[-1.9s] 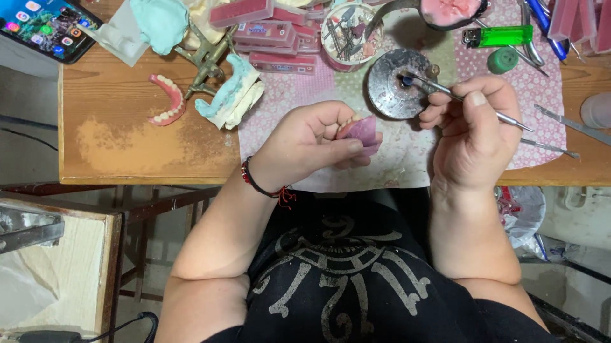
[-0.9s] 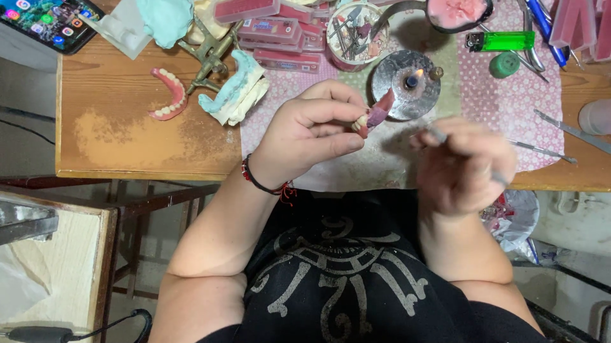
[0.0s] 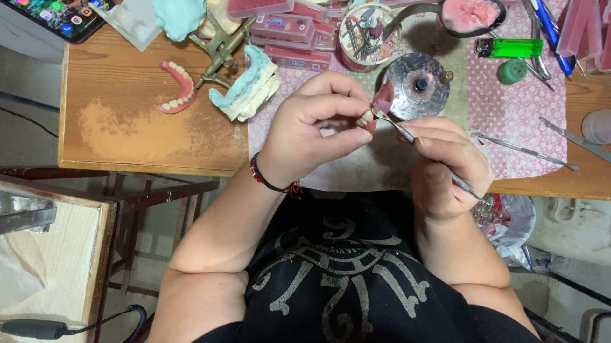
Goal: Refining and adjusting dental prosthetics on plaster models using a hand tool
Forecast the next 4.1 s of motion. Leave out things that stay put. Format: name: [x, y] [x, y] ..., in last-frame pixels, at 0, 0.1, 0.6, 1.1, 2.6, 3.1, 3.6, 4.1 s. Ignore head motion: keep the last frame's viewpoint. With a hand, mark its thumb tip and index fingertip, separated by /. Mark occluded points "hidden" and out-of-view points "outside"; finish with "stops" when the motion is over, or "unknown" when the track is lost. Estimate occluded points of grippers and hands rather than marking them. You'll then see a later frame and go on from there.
pink and purple upper denture: [376, 106] [375, 106] [369, 98] [369, 94] [364, 96] [359, 103] [363, 106] [367, 117]
metal wax carving tool: [427, 154] [428, 153] [425, 160] [428, 160] [475, 112] stops
left hand: [370, 133]/[373, 119] [371, 133]/[373, 118] [370, 121]/[372, 104] [372, 113]/[375, 101] [345, 115]/[348, 99] [357, 121]/[349, 83] [363, 142]/[363, 93] [369, 136]/[381, 99]
right hand: [435, 166]/[418, 149] [433, 164]/[417, 147] [418, 160]/[407, 148] [421, 157]/[409, 144] [482, 103]/[464, 98] stops

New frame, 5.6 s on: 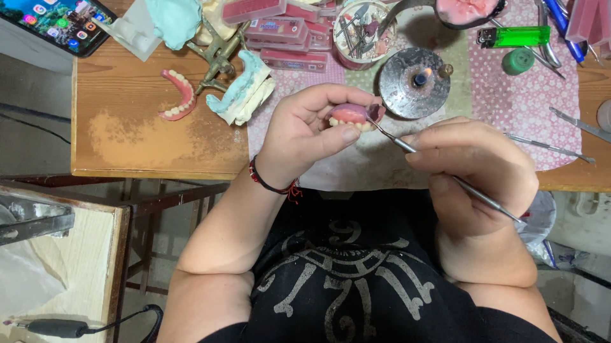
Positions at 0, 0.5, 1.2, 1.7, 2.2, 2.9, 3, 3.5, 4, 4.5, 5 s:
pink and purple upper denture: [354, 115] [356, 116] [355, 115] [355, 113] [354, 114] [357, 112] [357, 114] [370, 116] [379, 119] [379, 119] [372, 111]
metal wax carving tool: [446, 171] [448, 170] [451, 167] [451, 171] [452, 168] [469, 160] [478, 143] [481, 105] [484, 109] [481, 109] [478, 110]
left hand: [360, 131]/[369, 100] [360, 129]/[368, 102] [359, 126]/[368, 102] [357, 121]/[369, 101] [358, 122]/[368, 103] [355, 117]/[372, 104] [353, 117]/[368, 105] [357, 125]/[361, 96] [358, 124]/[367, 140] [346, 114]/[364, 138] [347, 122]/[347, 120]
right hand: [435, 170]/[413, 161] [436, 164]/[413, 161] [443, 160]/[423, 155] [445, 164]/[422, 158] [450, 160]/[427, 155] [472, 156]/[446, 142] [483, 142]/[461, 124] [479, 102]/[470, 90] [479, 103]/[472, 92] [477, 105]/[470, 95] [477, 106]/[468, 95]

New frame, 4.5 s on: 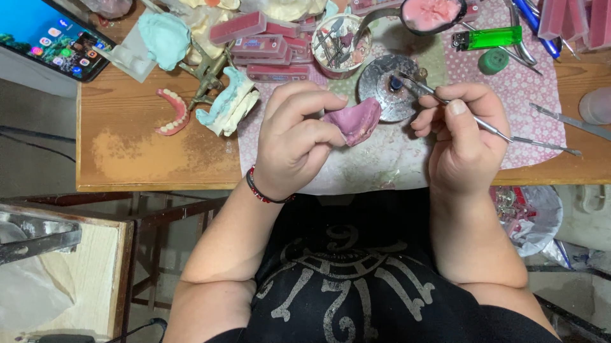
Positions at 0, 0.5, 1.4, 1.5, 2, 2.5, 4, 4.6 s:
pink and purple upper denture: [353, 122] [348, 115] [339, 133] [340, 134] [340, 135] [339, 134] [337, 138] [333, 145]
metal wax carving tool: [454, 108] [453, 108] [396, 178] [391, 180] [405, 181] [400, 181] [400, 176] [400, 183]
left hand: [323, 119]/[341, 140] [326, 127]/[324, 125] [352, 143]/[323, 131] [345, 140]/[326, 132] [311, 127]/[327, 135] [346, 134]/[325, 137] [348, 143]/[320, 141] [345, 155]/[314, 148]
right hand: [450, 104]/[444, 95] [450, 105]/[442, 95] [399, 191]/[382, 165] [395, 192]/[378, 168] [410, 187]/[388, 172] [391, 196]/[380, 174] [394, 190]/[382, 165] [396, 198]/[382, 171]

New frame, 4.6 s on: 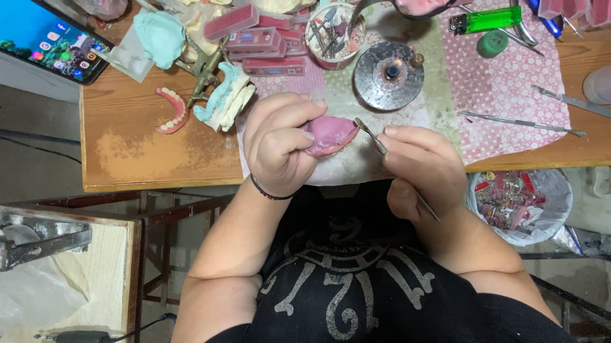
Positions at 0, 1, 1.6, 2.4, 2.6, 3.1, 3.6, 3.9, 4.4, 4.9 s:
pink and purple upper denture: [329, 134] [330, 128] [336, 144] [337, 132] [336, 130] [332, 127] [331, 124] [333, 121] [331, 123] [324, 141]
metal wax carving tool: [398, 171] [385, 174] [421, 164] [400, 185] [395, 185] [393, 181] [386, 176] [378, 180] [400, 166] [399, 129]
left hand: [341, 144]/[310, 139] [338, 136]/[314, 134] [341, 134]/[325, 142] [316, 131]/[329, 130] [325, 118]/[328, 129] [331, 114]/[318, 127] [317, 110]/[315, 127] [309, 114]/[321, 123] [307, 114]/[324, 122] [340, 134]/[325, 105]
right hand: [394, 186]/[380, 159] [381, 192]/[371, 163] [404, 162]/[390, 163] [398, 180]/[368, 180] [391, 179]/[367, 179] [389, 176]/[367, 175] [384, 174]/[365, 169] [375, 175]/[353, 174] [392, 165]/[377, 157] [355, 157]/[383, 152]

